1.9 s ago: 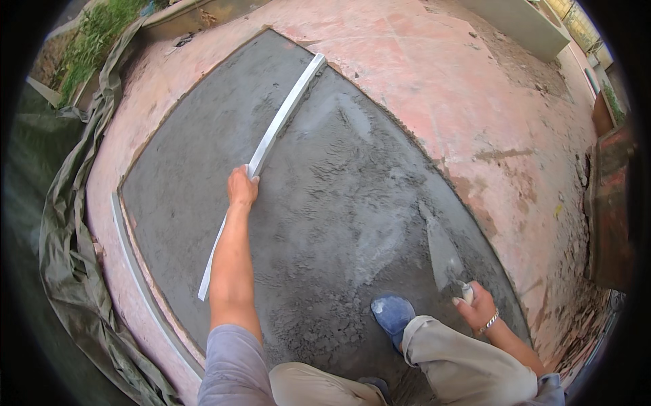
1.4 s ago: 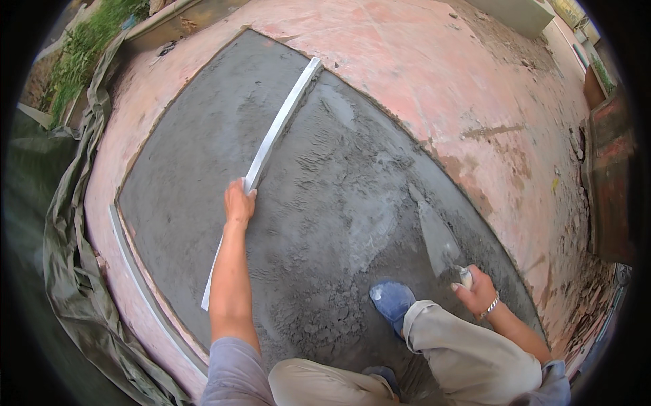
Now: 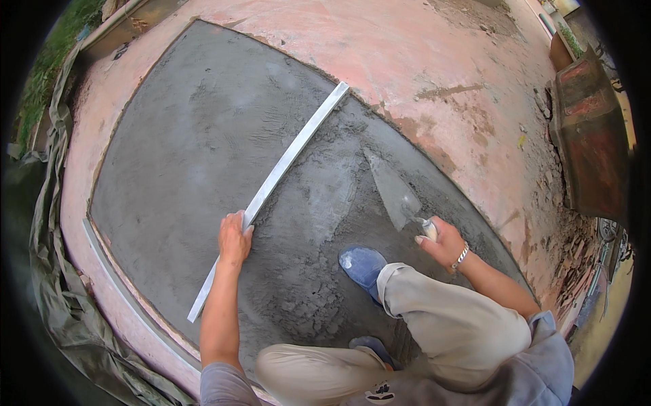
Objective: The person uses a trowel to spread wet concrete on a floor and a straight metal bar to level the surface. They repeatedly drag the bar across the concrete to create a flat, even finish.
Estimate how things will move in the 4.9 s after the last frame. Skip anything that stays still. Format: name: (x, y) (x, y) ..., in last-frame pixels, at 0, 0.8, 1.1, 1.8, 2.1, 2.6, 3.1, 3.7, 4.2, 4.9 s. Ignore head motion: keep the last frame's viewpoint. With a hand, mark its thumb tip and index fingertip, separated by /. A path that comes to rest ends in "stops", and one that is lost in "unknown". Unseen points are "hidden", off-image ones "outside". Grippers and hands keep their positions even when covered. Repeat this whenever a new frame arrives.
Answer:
long straight metal bar: (254, 208) (294, 256) (233, 191) (227, 162) (238, 172) (261, 191) (288, 214) (290, 212) (260, 190) (302, 210)
pointed trowel with wooden handle: (401, 201) (408, 203) (414, 195) (415, 195) (413, 197) (408, 197) (438, 201) (470, 282) (477, 294) hidden
left hand: (250, 229)/(242, 212) (279, 275)/(276, 257) (227, 223)/(218, 209) (230, 175)/(219, 161) (240, 185)/(230, 169) (260, 206)/(255, 188) (280, 228)/(281, 209) (283, 228)/(281, 210) (258, 208)/(252, 190) (285, 230)/(281, 212)
right hand: (418, 242)/(429, 234) (418, 240)/(428, 232) (426, 236)/(435, 229) (429, 238)/(439, 232) (428, 237)/(437, 230) (426, 237)/(435, 230) (439, 226)/(447, 224) (462, 313)/(468, 311) (466, 331)/(474, 329) (345, 179)/(338, 167)

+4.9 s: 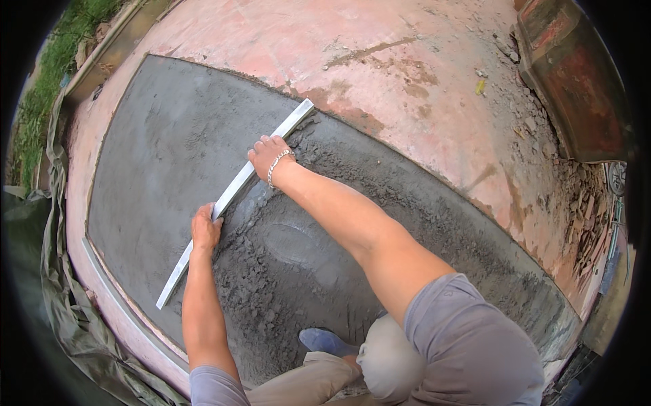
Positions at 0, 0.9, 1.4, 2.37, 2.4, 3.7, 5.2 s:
long straight metal bar: (226, 198) (327, 259) (204, 193) (228, 195) (228, 195) (215, 198) (219, 194)
left hand: (220, 220)/(214, 203) (316, 267)/(323, 254) (196, 217)/(190, 200) (237, 196)/(231, 183) (237, 195)/(232, 182) (226, 199)/(216, 186) (229, 196)/(218, 182)
right hand: (255, 161)/(251, 152) (399, 248)/(393, 242) (387, 252)/(385, 226) (409, 282)/(409, 269) stops

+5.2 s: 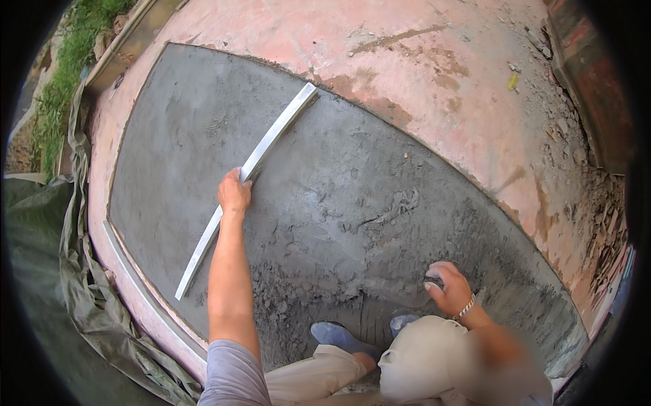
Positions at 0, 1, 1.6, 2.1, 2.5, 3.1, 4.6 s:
long straight metal bar: (239, 182) (299, 213) (219, 168) (240, 177) (270, 193) (308, 208) (376, 278)
left hand: (249, 184)/(239, 170) (301, 218)/(297, 200) (229, 164)/(218, 154) (251, 174)/(240, 162) (278, 194)/(271, 180) (315, 213)/(314, 198) (411, 278)/(415, 266)
right hand: (428, 287)/(431, 275) (429, 286)/(431, 274) (440, 298)/(443, 285) (429, 297)/(432, 285) (427, 295)/(430, 283) (428, 294)/(432, 282) (430, 319)/(433, 312)

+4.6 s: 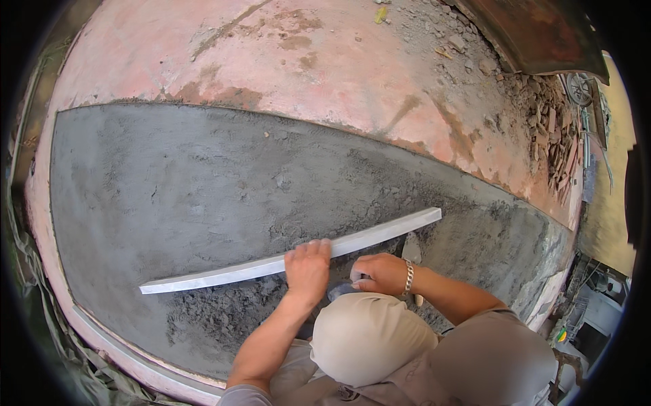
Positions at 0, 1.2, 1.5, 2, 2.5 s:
long straight metal bar: (295, 260) (137, 244) (136, 236) (137, 242) (137, 242)
pointed trowel with wooden handle: (412, 254) (412, 214) (409, 228) (389, 266) (311, 188)
left hand: (318, 252)/(319, 238) (132, 260)/(120, 245) (137, 316)/(126, 300) (159, 328)/(148, 315) (157, 333)/(146, 322)
right hand: (357, 286)/(358, 277) (429, 252)/(436, 242) (424, 263)/(431, 256) (392, 283)/(398, 272) (345, 230)/(343, 212)

